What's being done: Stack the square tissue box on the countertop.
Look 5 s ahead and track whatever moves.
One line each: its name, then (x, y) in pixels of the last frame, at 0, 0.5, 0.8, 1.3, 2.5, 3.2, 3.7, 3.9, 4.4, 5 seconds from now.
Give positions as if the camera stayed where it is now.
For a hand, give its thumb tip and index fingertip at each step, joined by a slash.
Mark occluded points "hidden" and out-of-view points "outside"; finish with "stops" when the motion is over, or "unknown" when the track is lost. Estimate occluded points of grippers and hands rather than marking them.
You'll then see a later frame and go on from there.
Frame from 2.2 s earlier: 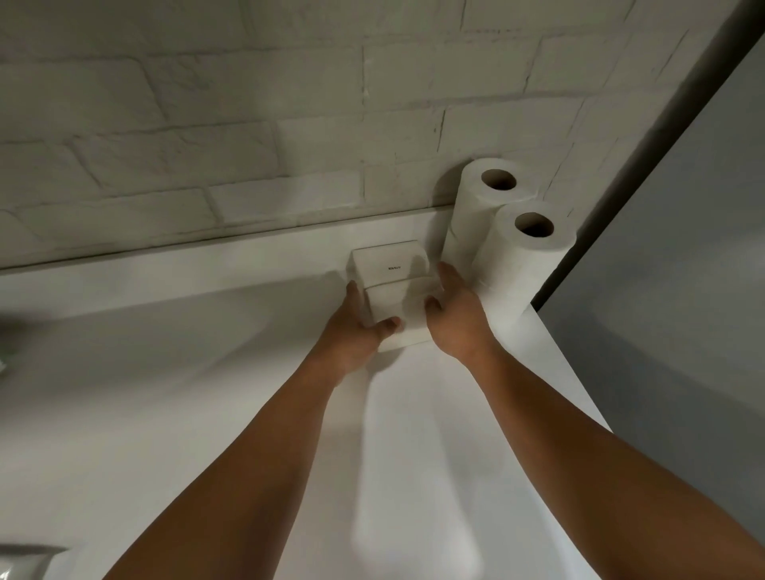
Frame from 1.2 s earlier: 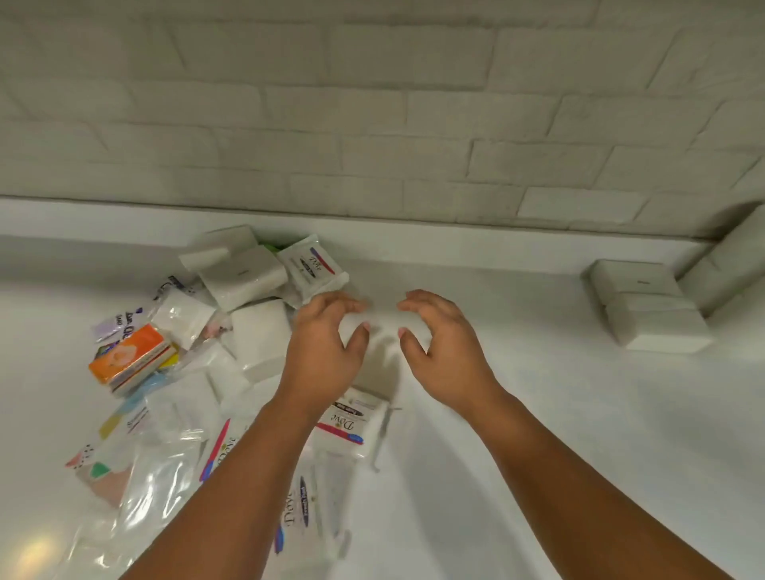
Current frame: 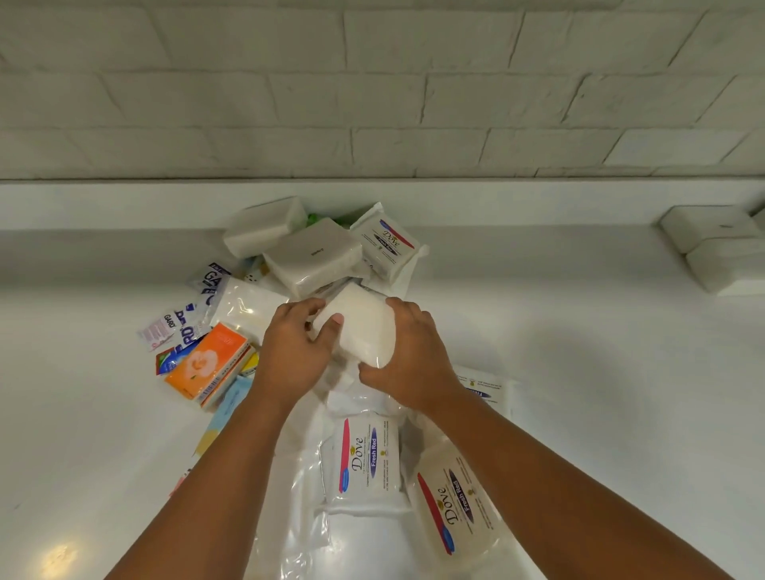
white wrapped tissue pack: (357, 323) (449, 325) (564, 327) (761, 325) (723, 210) stops
left hand: (337, 315)/(323, 299) (433, 319)/(431, 299) (559, 354)/(553, 304) outside (741, 228)/(716, 202) (752, 212)/(705, 183) (714, 226)/(722, 205) (625, 255)/(630, 234) (362, 309)/(358, 287) (317, 290)/(268, 253)
right hand: (356, 367)/(386, 300) (470, 368)/(505, 307) (639, 322)/(599, 320) outside outside outside outside/(754, 211) (686, 251)/(674, 229) (422, 305)/(410, 280) (339, 248)/(343, 228)

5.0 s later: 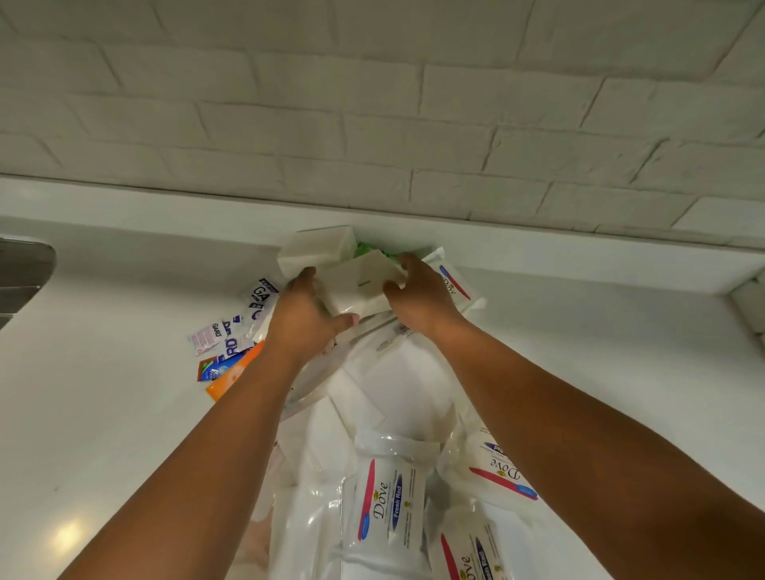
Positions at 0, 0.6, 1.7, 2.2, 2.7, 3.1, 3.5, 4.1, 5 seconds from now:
white tissue pack with small logo: (360, 285) (399, 305) outside outside outside outside outside stops
left hand: (359, 321)/(317, 278) (397, 346)/(361, 276) outside outside outside outside outside (574, 328)/(561, 310) (294, 257)/(275, 245)
right hand: (387, 283)/(392, 263) (431, 291)/(423, 278) outside outside outside outside outside (620, 347)/(608, 325) (333, 261)/(342, 242)

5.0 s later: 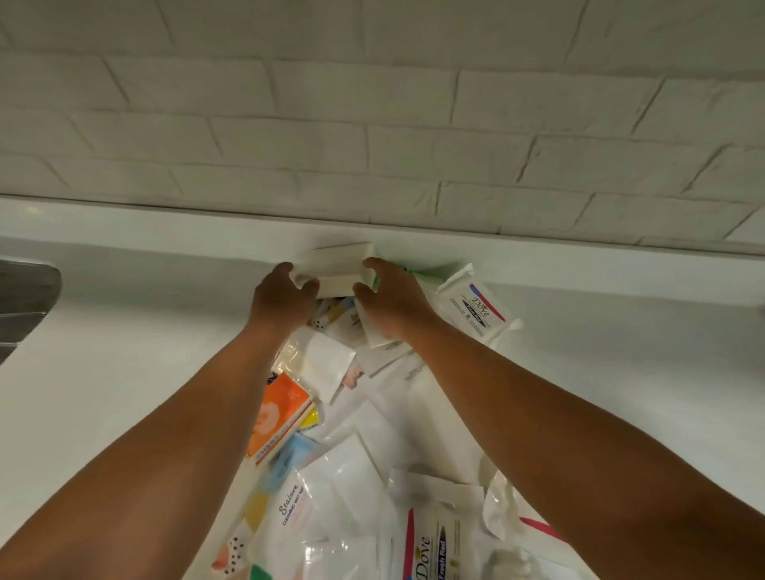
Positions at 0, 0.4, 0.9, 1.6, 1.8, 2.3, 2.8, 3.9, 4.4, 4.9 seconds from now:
white wrapped tissue pack: (335, 269) (332, 272) (369, 290) (718, 390) outside outside outside outside outside outside
left hand: (314, 278)/(292, 265) (299, 264)/(294, 287) (338, 298)/(325, 282) (660, 406)/(640, 364) outside outside outside outside outside outside
right hand: (358, 284)/(365, 262) (352, 277)/(356, 275) (393, 284)/(407, 284) (703, 407)/(710, 356) outside outside outside outside outside outside

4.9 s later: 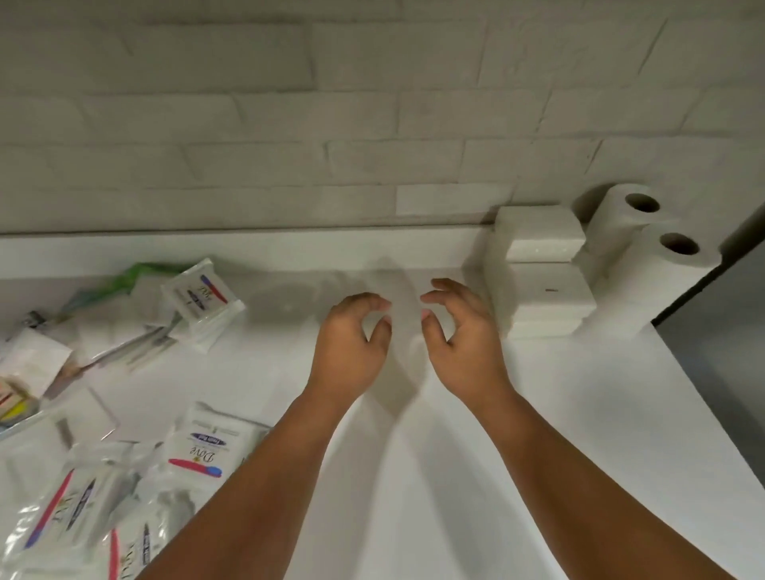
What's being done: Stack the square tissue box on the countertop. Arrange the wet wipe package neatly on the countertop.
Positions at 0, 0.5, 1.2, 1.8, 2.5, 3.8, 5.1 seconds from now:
Dove wet wipe pack: (209, 445) (209, 445) (199, 457) (270, 397) (395, 356) (437, 277) (438, 277)
left hand: (384, 320)/(389, 305) (208, 399)/(215, 378) (186, 455)/(195, 405) (240, 417)/(241, 388) (370, 355)/(357, 341) (425, 297)/(416, 272) (160, 464)/(171, 439)
right hand: (428, 313)/(422, 299) (247, 399)/(246, 379) (185, 482)/(224, 427) (272, 418)/(281, 397) (413, 386)/(425, 357) (453, 304)/(466, 275) (179, 500)/(195, 455)

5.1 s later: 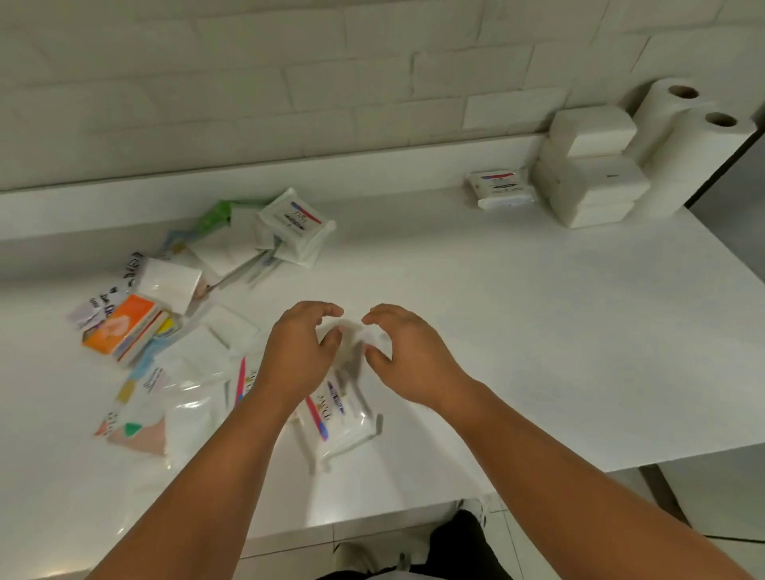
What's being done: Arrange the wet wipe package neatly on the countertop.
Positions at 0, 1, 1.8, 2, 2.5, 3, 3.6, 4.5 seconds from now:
Dove wet wipe pack: (335, 413) (378, 368) (454, 287) (480, 268) (509, 232) (517, 217) stops
left hand: (337, 328)/(339, 310) (359, 370)/(350, 347) (445, 305)/(430, 277) (465, 273)/(460, 264) (487, 239)/(491, 233) (492, 226)/(503, 218) (489, 224)/(505, 215) (394, 274)/(397, 259)
right hand: (367, 346)/(364, 319) (402, 382)/(413, 333) (456, 305)/(474, 267) (487, 287)/(500, 250) (524, 246)/(532, 222) (533, 230)/(537, 210) (531, 234)/(538, 201) (427, 279)/(422, 267)

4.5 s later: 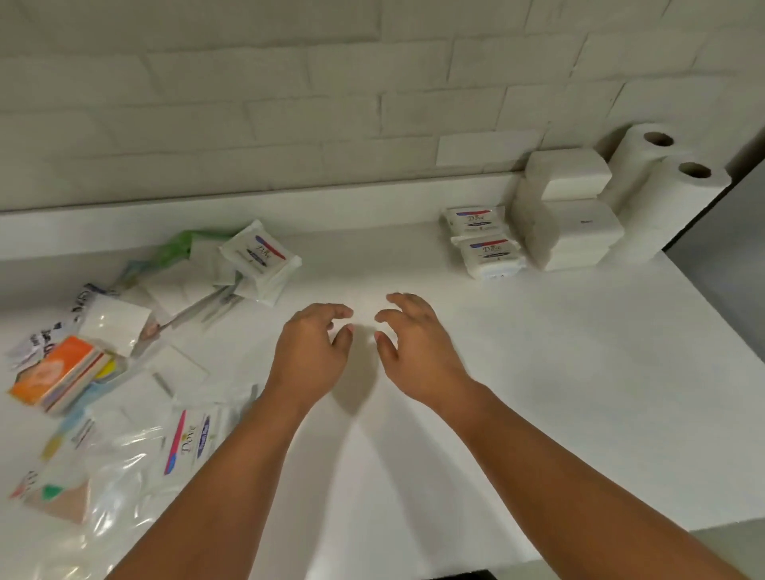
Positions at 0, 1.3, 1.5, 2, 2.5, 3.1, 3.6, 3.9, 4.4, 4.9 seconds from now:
Dove wet wipe pack: hidden (181, 443) (196, 425) (278, 403) (393, 370) (486, 248) (495, 200) (487, 204) (484, 208) (496, 204)
left hand: (347, 329)/(351, 312) (194, 443)/(190, 423) (201, 400)/(194, 402) (285, 390)/(268, 346) (402, 359)/(396, 316) (468, 254)/(459, 248) (462, 203)/(469, 211) (463, 214)/(460, 214) (460, 223)/(460, 222) (409, 206)/(400, 200)
right hand: (381, 335)/(378, 320) (220, 465)/(212, 430) (244, 441)/(260, 399) (302, 403)/(303, 374) (403, 344)/(412, 320) (501, 262)/(498, 258) (513, 210)/(517, 192) (508, 217)/(499, 203) (502, 230)/(491, 217) (441, 212)/(438, 199)

